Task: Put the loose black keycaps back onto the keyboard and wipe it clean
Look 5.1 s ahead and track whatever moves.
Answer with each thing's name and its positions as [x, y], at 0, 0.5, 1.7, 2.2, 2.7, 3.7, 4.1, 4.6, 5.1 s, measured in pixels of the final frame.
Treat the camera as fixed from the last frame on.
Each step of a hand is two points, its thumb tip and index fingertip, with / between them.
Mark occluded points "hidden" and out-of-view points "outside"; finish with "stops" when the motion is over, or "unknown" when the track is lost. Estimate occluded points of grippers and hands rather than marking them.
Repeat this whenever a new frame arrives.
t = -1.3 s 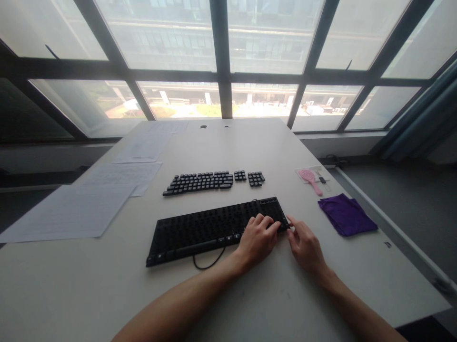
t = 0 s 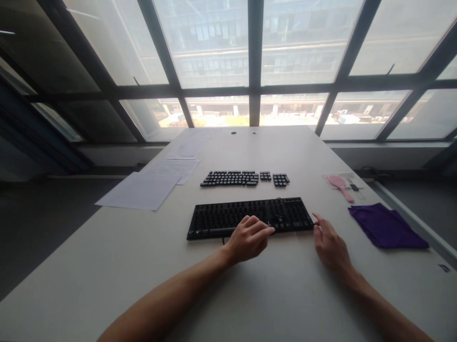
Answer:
wide black keycap: [204, 184] [204, 184] [204, 184] [204, 184] [204, 184] [204, 187] [202, 189] [191, 210] [193, 225]
small black keycap: hidden hidden hidden hidden [199, 184] [206, 185] [204, 185] [203, 205] [201, 224]
left hand: [265, 236]/[273, 232] [244, 272]/[252, 273] [238, 267]/[250, 267] [237, 272]/[250, 271] [222, 242]/[233, 243] [203, 189]/[205, 187] [201, 191]/[203, 190] [189, 212]/[193, 210] [191, 227]/[194, 225]
right hand: [317, 227]/[312, 215] [317, 227]/[315, 220] [321, 233]/[320, 226] [320, 233]/[321, 226] [324, 230]/[325, 223] [209, 186]/[211, 188] [209, 186]/[208, 190] [208, 206]/[209, 207] [207, 224]/[206, 225]

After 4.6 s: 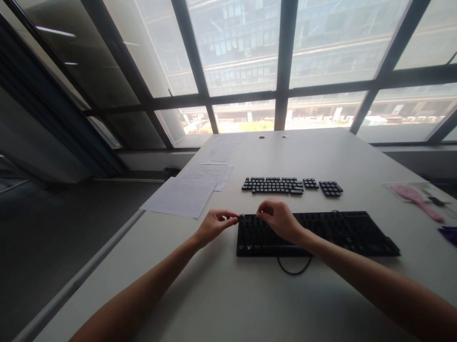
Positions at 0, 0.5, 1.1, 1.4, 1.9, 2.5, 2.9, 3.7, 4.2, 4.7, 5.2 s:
wide black keycap: [240, 218] [244, 235] [246, 238] [247, 239] [248, 240] [248, 240] [248, 240] [247, 241] [247, 235] [246, 238] [243, 240]
small black keycap: [257, 214] [256, 236] [255, 236] [254, 241] [253, 241] [252, 240] [252, 241] [254, 244] [256, 240] [255, 242] [250, 242]
left hand: [239, 220]/[240, 218] [242, 237]/[243, 235] [244, 241]/[246, 241] [244, 243]/[248, 244] [243, 244]/[248, 245] [244, 242]/[248, 245] [245, 243]/[248, 246] [245, 246]/[248, 245] [243, 237]/[247, 237] [246, 239]/[242, 250] [238, 233]/[239, 242]
right hand: [258, 214]/[260, 216] [258, 235]/[257, 237] [258, 237]/[257, 238] [256, 242]/[254, 243] [256, 243]/[254, 245] [256, 241]/[254, 244] [255, 242]/[252, 247] [256, 245]/[257, 253] [263, 243]/[254, 246] [262, 242]/[257, 250] [260, 242]/[249, 242]

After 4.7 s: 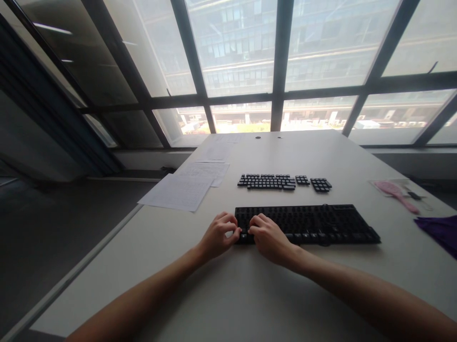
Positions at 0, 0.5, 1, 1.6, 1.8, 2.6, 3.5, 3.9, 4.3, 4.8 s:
small black keycap: hidden [248, 188] [248, 188] [249, 186] [249, 187] [248, 190] [256, 228] stops
small black keycap: hidden [253, 188] [253, 188] [253, 186] [252, 187] [251, 188] [261, 227] stops
left hand: [240, 229]/[236, 240] [233, 223]/[233, 231] [232, 205]/[236, 208] [248, 189]/[250, 186] [248, 190]/[250, 188] [248, 192]/[249, 191] [257, 229]/[257, 231] [256, 231]/[257, 232] [257, 232]/[257, 234] [258, 237]/[257, 235]
right hand: [255, 233]/[251, 240] [253, 231]/[243, 231] [253, 216]/[244, 214] [253, 189]/[252, 189] [251, 189]/[252, 191] [251, 188]/[251, 192] [264, 229]/[261, 230] [263, 229]/[260, 232] [263, 230]/[260, 235] [260, 237]/[259, 234]

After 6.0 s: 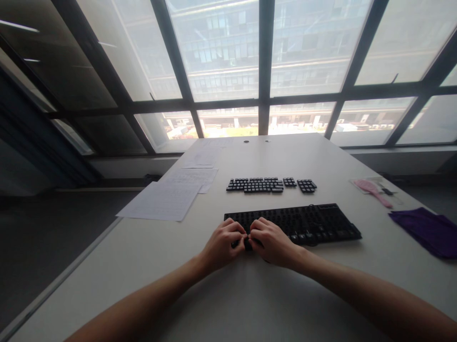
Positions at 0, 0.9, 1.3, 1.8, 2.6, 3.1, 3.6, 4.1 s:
small black keycap: hidden [246, 191] [246, 191] [246, 191] [246, 193] [244, 194] [251, 214] [258, 234]
small black keycap: hidden [250, 191] [250, 191] [250, 191] [250, 192] [247, 192] [259, 210] [263, 233]
left hand: [245, 238]/[245, 246] [244, 238]/[245, 244] [238, 227]/[240, 233] [240, 194]/[242, 191] [245, 194]/[248, 194] [243, 197]/[245, 197] [251, 216]/[252, 215] [257, 236]/[260, 235]
right hand: [251, 239]/[252, 244] [252, 239]/[253, 245] [260, 230]/[254, 232] [260, 198]/[257, 199] [252, 194]/[252, 196] [246, 194]/[246, 197] [261, 213]/[261, 213] [264, 235]/[262, 238]

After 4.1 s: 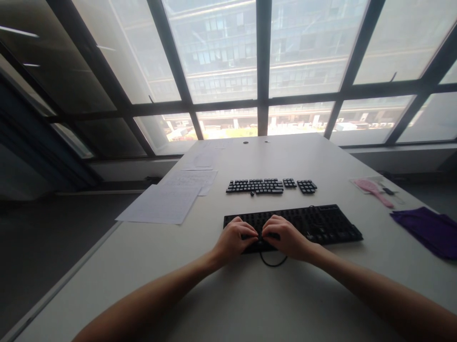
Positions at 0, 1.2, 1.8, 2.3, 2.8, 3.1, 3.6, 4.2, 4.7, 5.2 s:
small black keycap: [252, 195] [252, 195] [252, 195] [252, 195] [252, 195] [253, 193] [253, 196] [269, 232] stops
small black keycap: hidden [258, 192] [258, 192] [258, 192] [257, 192] [257, 192] [257, 194] [276, 230] [275, 233] [274, 234]
left hand: [258, 239]/[260, 238] [259, 240]/[260, 247] [259, 240]/[259, 247] [241, 206]/[243, 205] [252, 194]/[252, 193] [252, 194]/[255, 194] [251, 198]/[254, 198] [266, 235]/[270, 234] [268, 237]/[273, 238] [267, 238]/[273, 239]
right hand: [264, 237]/[262, 241] [264, 240]/[266, 246] [264, 240]/[267, 246] [274, 210]/[270, 213] [259, 191]/[259, 193] [258, 192]/[258, 195] [258, 195]/[257, 198] [278, 230]/[277, 232] [276, 235]/[275, 238] [276, 236]/[277, 243]

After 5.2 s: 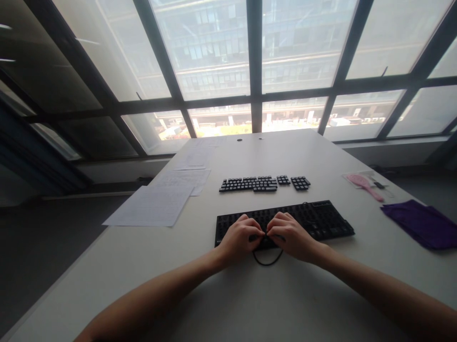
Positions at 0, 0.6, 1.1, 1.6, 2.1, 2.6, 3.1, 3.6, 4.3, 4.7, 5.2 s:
small black keycap: hidden [255, 190] [255, 190] [255, 190] [255, 190] [255, 192] [264, 210] [276, 231] stops
small black keycap: hidden [260, 190] [260, 190] [260, 190] [260, 189] [259, 192] [272, 206] [281, 229] stops
left hand: [261, 237]/[267, 238] [264, 240]/[267, 244] [263, 241]/[265, 245] [256, 219]/[259, 223] [255, 191]/[257, 189] [256, 194]/[256, 195] [263, 211]/[263, 211] [275, 232]/[276, 233] [275, 235]/[277, 236] [275, 236]/[277, 237] [277, 237]/[275, 242]
right hand: [269, 235]/[270, 242] [270, 238]/[272, 243] [270, 238]/[272, 243] [271, 227]/[268, 231] [262, 190]/[262, 193] [259, 193]/[259, 194] [273, 206]/[272, 207] [281, 230]/[281, 234] [281, 232]/[281, 237] stops

